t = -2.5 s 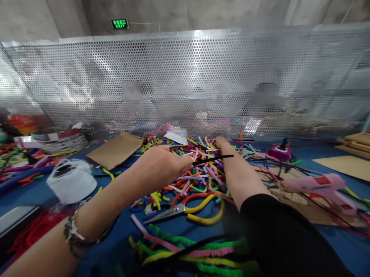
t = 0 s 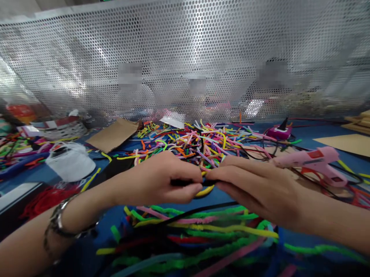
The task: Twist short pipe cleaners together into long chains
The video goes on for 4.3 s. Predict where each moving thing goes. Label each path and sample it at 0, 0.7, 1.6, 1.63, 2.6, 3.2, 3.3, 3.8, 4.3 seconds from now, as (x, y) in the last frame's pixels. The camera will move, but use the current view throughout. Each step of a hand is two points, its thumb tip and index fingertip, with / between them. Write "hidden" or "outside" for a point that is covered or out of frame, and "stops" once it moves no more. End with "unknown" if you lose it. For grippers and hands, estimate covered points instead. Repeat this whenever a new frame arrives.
black pipe cleaner chain: (203, 183) (232, 193) (211, 181) (211, 181) (212, 177) (216, 180) (221, 187) (213, 175) (211, 190)
left hand: (199, 185)/(184, 196) (196, 209)/(190, 211) (210, 174)/(201, 199) (209, 174)/(201, 198) (201, 173)/(196, 178) (212, 181)/(202, 205) (213, 188)/(203, 209) (210, 176)/(201, 198) (212, 197)/(206, 212)
right hand: (223, 185)/(213, 191) (219, 199)/(226, 215) (235, 199)/(217, 191) (236, 198)/(217, 190) (213, 172)/(225, 185) (228, 185)/(231, 193) (226, 189)/(243, 204) (224, 180)/(223, 186) (227, 206)/(218, 196)

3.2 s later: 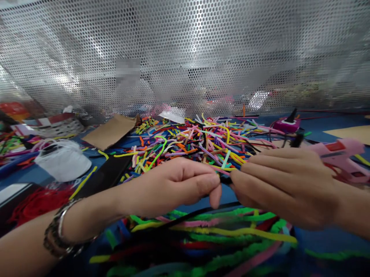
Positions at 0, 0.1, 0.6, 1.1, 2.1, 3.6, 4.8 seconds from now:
black pipe cleaner chain: (225, 179) (231, 187) (221, 173) (219, 190) (215, 186) (223, 181) (216, 166)
left hand: (220, 180)/(209, 209) (222, 190)/(210, 214) (217, 175)/(207, 200) (221, 200)/(215, 219) (209, 188)/(208, 202) (221, 183)/(214, 193) (210, 172)/(197, 191)
right hand: (241, 185)/(243, 193) (237, 189)/(259, 208) (236, 180)/(234, 186) (239, 211)/(227, 198) (235, 204)/(223, 194) (227, 182)/(234, 201) (229, 173)/(224, 175)

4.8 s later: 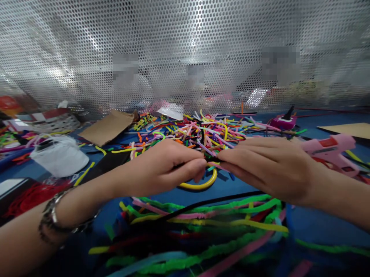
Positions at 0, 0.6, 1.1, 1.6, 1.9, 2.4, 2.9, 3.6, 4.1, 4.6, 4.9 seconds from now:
black pipe cleaner chain: (213, 159) (212, 168) (214, 181) (207, 137) (200, 145) (247, 131) (268, 112) (247, 119) (240, 126) (236, 121) (236, 120)
short black pipe cleaner: (202, 135) (202, 135) (202, 135) (202, 135) (202, 135) (202, 135) (202, 135) (202, 135) (195, 135) (194, 135) (201, 136)
left hand: (206, 165)/(194, 184) (206, 169)/(196, 180) (207, 177)/(200, 175) (183, 140)/(168, 150) (199, 152)/(184, 162) (154, 149)/(151, 153) (192, 138)/(191, 139) (194, 133)/(197, 124) (193, 129)/(195, 130) (190, 134)/(185, 135) (192, 142)/(185, 148)
right hand: (225, 166)/(220, 169) (223, 171)/(225, 183) (210, 180)/(225, 191) (240, 149)/(226, 140) (210, 159)/(200, 148) (275, 136)/(247, 139) unknown

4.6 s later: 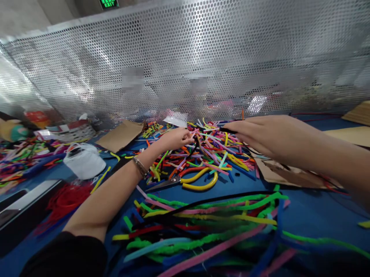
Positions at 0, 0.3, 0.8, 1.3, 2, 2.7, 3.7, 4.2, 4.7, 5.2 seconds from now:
black pipe cleaner chain: (229, 131) (229, 130) (223, 130) (216, 153) (224, 148) (218, 178) (215, 177) (217, 180) (218, 176) (218, 180)
short black pipe cleaner: (195, 143) (199, 144) (188, 126) (204, 150) (203, 147) (189, 170) hidden hidden (182, 183) (154, 162)
left hand: (193, 141)/(189, 142) (195, 148)/(189, 153) (179, 130)/(181, 137) (191, 151)/(189, 163) (217, 153)/(208, 163) (209, 178)/(206, 194) (202, 170)/(199, 179) (207, 183)/(206, 186) (210, 189)/(209, 205) (209, 198)/(210, 191)
right hand: (237, 136)/(222, 133) (235, 137)/(234, 141) (233, 131)/(218, 129) (220, 152)/(212, 149) (222, 151)/(217, 151) (221, 175)/(224, 182) (211, 173)/(213, 186) (212, 172)/(236, 194) (237, 186)/(217, 182) (214, 191)/(241, 199)

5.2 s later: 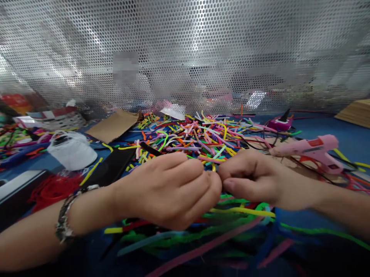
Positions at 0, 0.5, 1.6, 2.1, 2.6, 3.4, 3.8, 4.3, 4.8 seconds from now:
black pipe cleaner chain: (223, 172) (222, 176) (238, 159) (219, 183) (248, 182) (212, 184) (207, 179) (216, 182) (288, 156)
short black pipe cleaner: (151, 150) hidden hidden hidden hidden hidden hidden (191, 155) (169, 197)
left hand: (214, 191)/(212, 184) (212, 174)/(198, 190) (206, 163)/(196, 171) (212, 183)/(188, 198) (215, 185)/(209, 185) (210, 186)/(207, 193) (201, 178)/(195, 179) (210, 185)/(200, 188) (217, 185)/(211, 235)
right hand: (217, 184)/(247, 193) (221, 180)/(235, 192) (218, 163)/(215, 170) (224, 185)/(238, 197) (228, 182)/(258, 198) (231, 208)/(218, 190) (220, 193)/(213, 187) (222, 177)/(230, 196) (236, 210)/(223, 216)

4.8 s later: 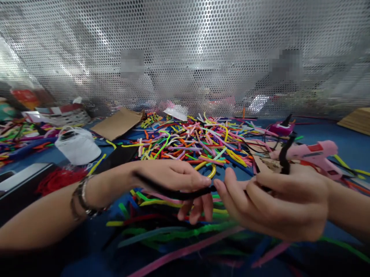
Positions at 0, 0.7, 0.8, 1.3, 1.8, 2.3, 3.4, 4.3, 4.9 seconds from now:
black pipe cleaner chain: (284, 158) (220, 171) (221, 175) (315, 128) (225, 171) (222, 181) (305, 160) (219, 203) (216, 195)
short black pipe cleaner: (171, 192) (165, 155) (164, 150) hidden hidden hidden hidden hidden (193, 187)
left hand: (216, 183)/(209, 229) (205, 167)/(205, 169) (201, 175)/(203, 174) (220, 176)/(208, 197) (209, 172)/(197, 184) (209, 177)/(194, 190) (217, 189)/(188, 222) (211, 200)/(194, 207) (215, 180)/(194, 203)
right hand: (234, 207)/(221, 213) (228, 176)/(229, 187) (222, 172)/(227, 191) (236, 177)/(225, 176) (228, 173)/(229, 187) (231, 185)/(245, 199) (253, 210)/(221, 205) (231, 211)/(236, 218) (228, 194)/(222, 196)

